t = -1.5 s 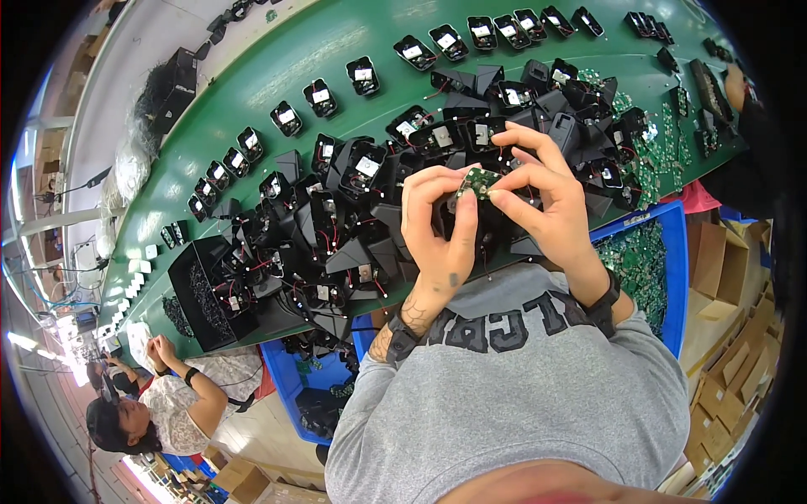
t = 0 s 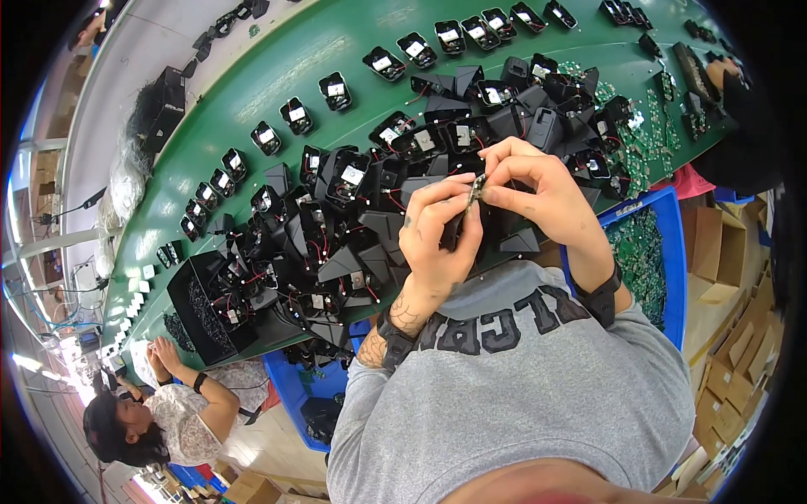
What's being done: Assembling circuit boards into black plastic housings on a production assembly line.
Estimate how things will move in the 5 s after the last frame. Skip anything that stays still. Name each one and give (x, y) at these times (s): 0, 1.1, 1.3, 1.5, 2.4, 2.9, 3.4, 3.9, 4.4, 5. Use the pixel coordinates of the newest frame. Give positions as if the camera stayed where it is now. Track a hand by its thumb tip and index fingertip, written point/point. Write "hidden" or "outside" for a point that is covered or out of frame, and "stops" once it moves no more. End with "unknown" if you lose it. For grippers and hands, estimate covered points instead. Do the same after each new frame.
green circuit board: (477, 189) (479, 197) (485, 200) (489, 169) (498, 191) (498, 198) (500, 198) (486, 180) (487, 190) (473, 194)
black plastic housing: (454, 227) (462, 243) (467, 246) (459, 206) (479, 238) (478, 243) (479, 243) (459, 221) (462, 233) (437, 215)
left hand: (475, 207)/(468, 198) (478, 215)/(476, 212) (481, 216)/(479, 212) (489, 192)/(476, 183) (498, 205)/(502, 201) (491, 215)/(499, 215) (494, 214)/(497, 210) (483, 193)/(471, 186) (487, 203)/(480, 200) (459, 201)/(448, 192)
right hand: (489, 199)/(493, 197) (489, 209)/(493, 205) (494, 212)/(499, 208) (508, 193)/(513, 186) (502, 202)/(512, 200) (503, 212)/(509, 207) (505, 212)/(511, 208) (498, 194)/(503, 194) (493, 199)/(508, 201) (485, 220)/(495, 174)

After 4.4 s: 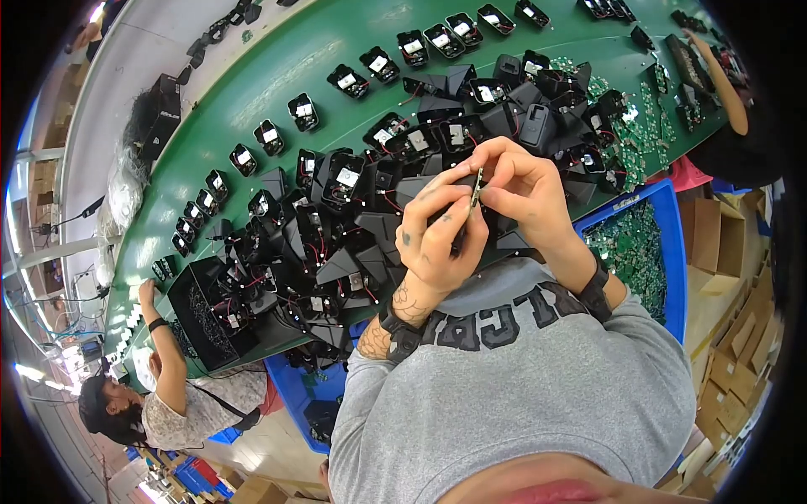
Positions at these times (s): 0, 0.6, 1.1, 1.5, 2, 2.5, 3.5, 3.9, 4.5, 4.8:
green circuit board: (477, 188) (462, 194) (464, 209) (472, 202) (461, 201) (454, 203) (460, 201) (457, 194) (232, 111) (224, 131)
black plastic housing: (454, 232) (426, 216) (426, 214) (428, 211) (441, 207) (442, 204) (461, 203) (459, 197) (236, 112) (230, 127)
left hand: (477, 201)/(470, 198) (449, 201)/(438, 192) (463, 218)/(447, 171) (457, 230)/(431, 171) (459, 206)/(447, 167) (442, 209)/(432, 154) (477, 216)/(440, 149) (469, 208)/(444, 144) (255, 110)/(240, 104) (243, 107)/(238, 112)
right hand: (484, 197)/(498, 199) (476, 218)/(485, 172) (492, 250)/(498, 205) (484, 250)/(497, 199) (472, 240)/(478, 196) (479, 234)/(461, 199) (474, 197)/(452, 158) (465, 201)/(448, 156) (590, 123)/(585, 150) (587, 136)/(576, 139)

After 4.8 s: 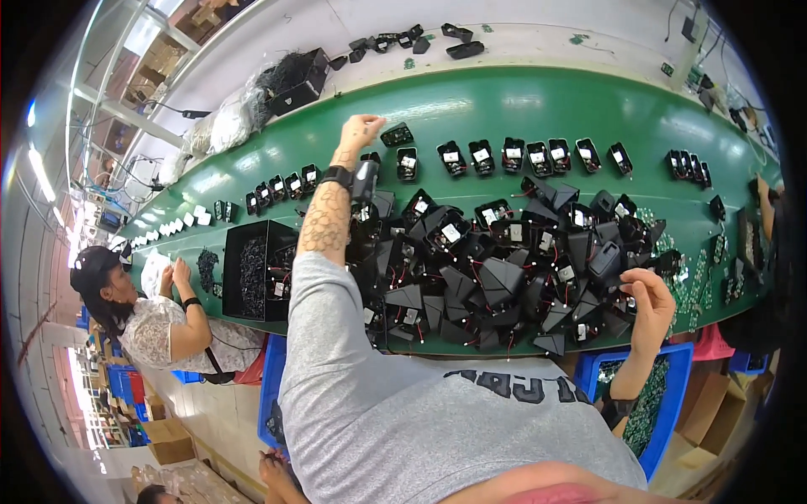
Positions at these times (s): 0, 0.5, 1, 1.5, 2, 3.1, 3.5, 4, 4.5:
bunch of black plastic housings: (407, 164) (407, 164) (374, 171) (408, 162) (405, 165) (425, 141) (430, 166) (461, 241) hidden
left hand: (384, 122)/(376, 122) (262, 180)/(250, 190) (263, 175)/(267, 181) (363, 156)/(358, 152) (397, 172)/(386, 150) (424, 170)/(420, 121) (417, 195)/(423, 133) (442, 284)/(456, 229) (396, 186)/(394, 133)
right hand: (641, 280)/(632, 279) (690, 255)/(685, 243) (522, 135)/(545, 119) (445, 163)/(478, 132) (420, 171)/(454, 140) (418, 145)/(434, 122) (434, 176)/(427, 134) (498, 270)/(482, 235) (429, 174)/(400, 121)

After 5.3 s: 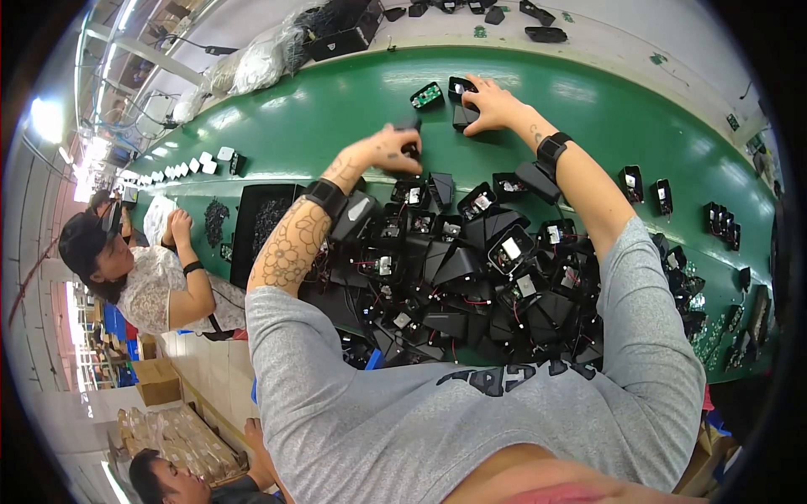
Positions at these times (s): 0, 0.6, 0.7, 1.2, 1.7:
pair of black plastic housings: (406, 139) (385, 178) (388, 182) (285, 247) (390, 307)
handful of black plastic housings: (464, 105) (500, 163) (512, 178) (528, 210) (520, 202)
left hand: (420, 169)/(420, 148) (386, 189)/(397, 168) (385, 196)/(395, 176) (318, 242)/(291, 209) (403, 330)/(397, 308)
right hand: (475, 132)/(474, 107) (498, 174)/(503, 155) (512, 189)/(517, 178) (541, 221)/(525, 189) (535, 210)/(528, 188)

